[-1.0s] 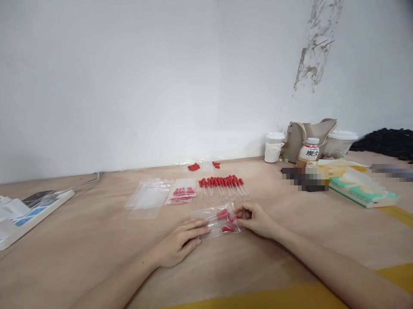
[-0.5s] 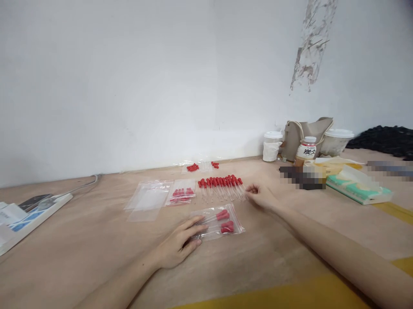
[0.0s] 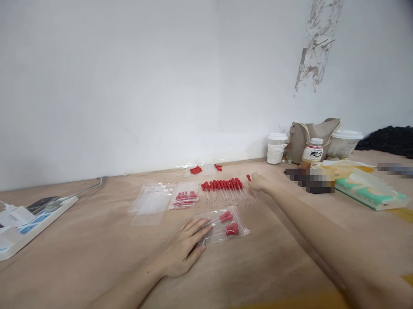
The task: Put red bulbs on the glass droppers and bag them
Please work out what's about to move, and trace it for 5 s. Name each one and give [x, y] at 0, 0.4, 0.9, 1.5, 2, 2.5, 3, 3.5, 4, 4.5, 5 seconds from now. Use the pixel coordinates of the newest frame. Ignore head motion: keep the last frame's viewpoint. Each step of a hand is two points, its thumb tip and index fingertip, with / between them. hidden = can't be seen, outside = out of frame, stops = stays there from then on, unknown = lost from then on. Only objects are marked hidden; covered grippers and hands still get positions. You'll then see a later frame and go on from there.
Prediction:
clear zip bag: [223, 225] [223, 225] [222, 229] [228, 237] [247, 202] [256, 192] [252, 193] stops
clear zip bag: [150, 211] [150, 211] [150, 211] [150, 211] [150, 211] [150, 204] [187, 203] [220, 235] stops
glass dropper with red bulb: [251, 197] [254, 203] [232, 222] hidden hidden hidden hidden hidden hidden hidden hidden
glass dropper with red bulb: hidden hidden hidden hidden hidden [245, 191] [245, 191] [243, 190] [244, 183] [252, 205] [236, 215]
left hand: [203, 247]/[215, 229] [203, 249]/[215, 230] [204, 247]/[217, 232] [205, 251]/[220, 240] [205, 250]/[212, 231] [161, 210]/[159, 209] [173, 215]/[179, 206] [199, 253]/[206, 229] unknown

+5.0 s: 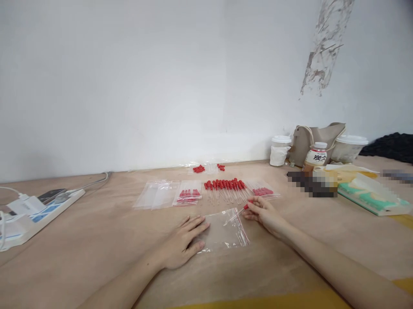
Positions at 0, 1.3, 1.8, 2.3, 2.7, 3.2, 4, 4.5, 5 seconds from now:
glass dropper with red bulb: [238, 213] [221, 228] stops
glass dropper with red bulb: [247, 191] [247, 191] [242, 187] [253, 206] [235, 216] [226, 222] [219, 222] stops
glass dropper with red bulb: hidden hidden hidden hidden [245, 190] [245, 190] [242, 188] [249, 183] [252, 205]
right hand: [247, 203]/[250, 201] [245, 191]/[246, 193] [234, 176]/[236, 178] [259, 188]/[260, 193] [246, 205]/[248, 208] [237, 220]/[237, 219] [233, 181]/[234, 182] [243, 172]/[243, 176] [258, 191]/[259, 193]

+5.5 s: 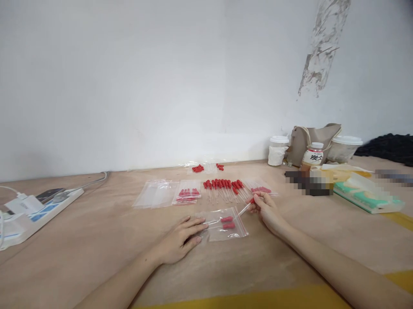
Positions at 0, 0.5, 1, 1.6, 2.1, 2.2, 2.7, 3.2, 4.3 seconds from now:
glass dropper with red bulb: [246, 207] [235, 215] [225, 219] [216, 218] [216, 218] [216, 218] [216, 218] hidden hidden
glass dropper with red bulb: hidden [245, 189] [245, 189] [243, 188] [244, 187] [247, 193] [244, 205] [232, 217] hidden
left hand: [201, 239]/[210, 226] [200, 238]/[209, 226] [200, 239]/[209, 226] [198, 237]/[208, 224] [198, 238]/[208, 225] [198, 238]/[208, 225] [198, 238]/[208, 225] [198, 238]/[208, 225] [199, 238]/[206, 234]
right hand: [253, 195]/[256, 195] [243, 210]/[245, 209] [237, 221]/[229, 217] [241, 193]/[241, 194] [240, 184]/[242, 185] [245, 187]/[247, 182] [246, 201]/[249, 195] [240, 219]/[238, 211] [248, 196]/[247, 196]

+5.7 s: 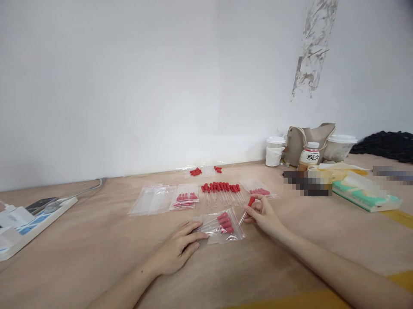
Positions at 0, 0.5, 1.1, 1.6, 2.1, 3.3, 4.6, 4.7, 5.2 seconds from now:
clear zip bag: [221, 227] [220, 226] [220, 225] [216, 227] [218, 228] [219, 234] [256, 189] stops
clear zip bag: hidden hidden hidden [142, 202] [142, 202] [142, 202] [150, 200] [151, 201] [217, 245]
glass dropper with red bulb: [247, 211] [249, 216] [234, 228] [231, 227] [220, 230] hidden hidden hidden hidden
right hand: [245, 206]/[251, 198] [251, 213]/[259, 212] [239, 235]/[239, 223] [231, 229]/[234, 229] [237, 224]/[241, 227] [232, 225]/[235, 218] [271, 183]/[281, 183] [274, 182]/[283, 179] [238, 188]/[237, 187]

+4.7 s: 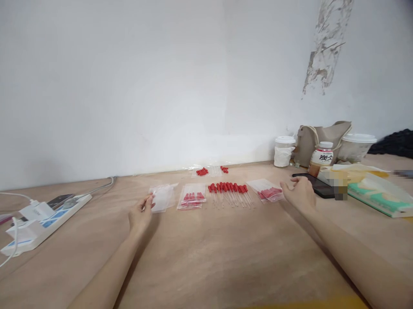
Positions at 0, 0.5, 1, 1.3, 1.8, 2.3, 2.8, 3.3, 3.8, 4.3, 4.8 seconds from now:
clear zip bag: [160, 199] [225, 245] [226, 231] [229, 231] [229, 231] [230, 229] [229, 230] stops
glass dropper with red bulb: [248, 194] [248, 194] [244, 193] [245, 187] [261, 202] [253, 208] [241, 223] [231, 228] [227, 231] [230, 228] [230, 228]
left hand: [152, 197]/[156, 196] [204, 235]/[209, 235] [215, 256]/[221, 242] [213, 257]/[222, 242] [213, 256]/[222, 242] [213, 255]/[222, 242] [212, 254]/[222, 245] [212, 255]/[223, 244] [208, 243]/[215, 226] [204, 241]/[211, 228] [207, 248]/[216, 230]
right hand: [283, 182]/[293, 180] [246, 188]/[245, 187] [239, 190]/[239, 188] [244, 180]/[247, 174] [261, 193]/[265, 188] [256, 202]/[263, 200] [248, 227]/[247, 221] [243, 228]/[241, 226] [241, 231]/[243, 230] [253, 197]/[253, 196] [239, 189]/[240, 182]

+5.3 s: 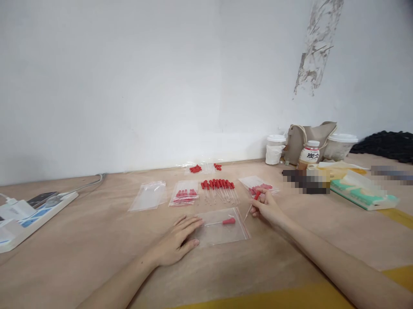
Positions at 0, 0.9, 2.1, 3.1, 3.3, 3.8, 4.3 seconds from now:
glass dropper with red bulb: [252, 205] [236, 218] [220, 216] stops
glass dropper with red bulb: [235, 191] [235, 191] [235, 190] [253, 201] [252, 203] [243, 206] [230, 214]
right hand: [249, 199]/[256, 189] [245, 217]/[246, 217] [232, 188]/[231, 184] [253, 198]/[260, 190] [253, 199]/[258, 192] [244, 205]/[248, 201] [236, 213]/[240, 212]

